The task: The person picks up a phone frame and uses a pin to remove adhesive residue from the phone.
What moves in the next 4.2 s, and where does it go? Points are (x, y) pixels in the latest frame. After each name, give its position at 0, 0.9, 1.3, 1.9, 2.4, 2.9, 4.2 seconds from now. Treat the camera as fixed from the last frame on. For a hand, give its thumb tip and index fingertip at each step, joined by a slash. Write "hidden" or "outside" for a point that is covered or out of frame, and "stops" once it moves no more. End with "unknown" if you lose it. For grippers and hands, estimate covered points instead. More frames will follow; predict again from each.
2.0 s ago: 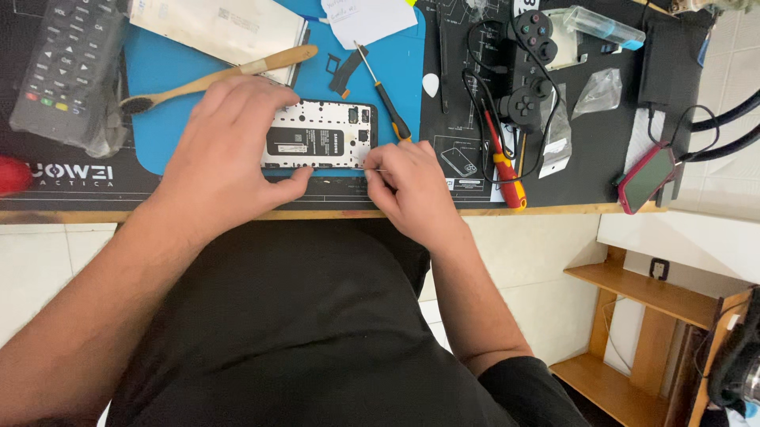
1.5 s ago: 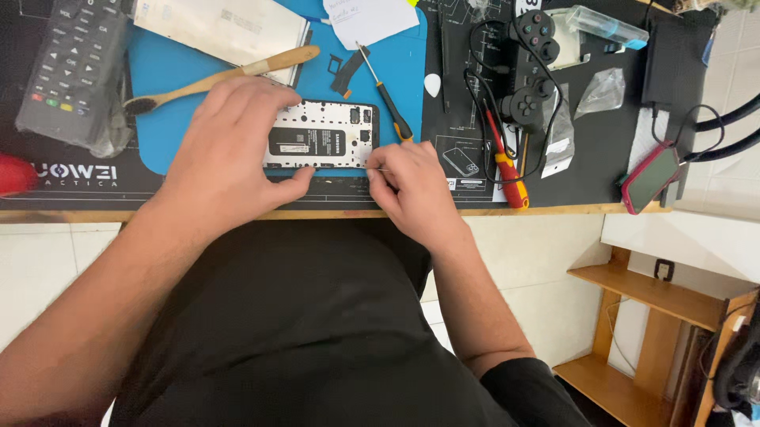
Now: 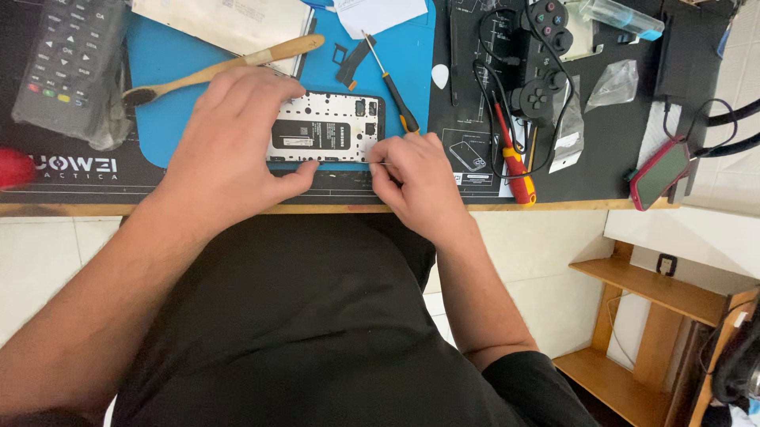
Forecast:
thin metal pin: (376, 164) (392, 158) (392, 160) (391, 159) (388, 161) (378, 162) (331, 161)
left hand: (310, 164)/(298, 93) (326, 161)/(334, 174) (334, 159)/(344, 158) (326, 161)/(343, 162) (282, 110)/(264, 116) (306, 170)/(274, 97) (286, 168)/(284, 103)
right hand: (376, 164)/(377, 167) (395, 160)/(395, 163) (395, 161)/(394, 162) (393, 161)/(392, 164) (391, 164)/(392, 167) (380, 162)/(378, 167) (339, 156)/(335, 166)

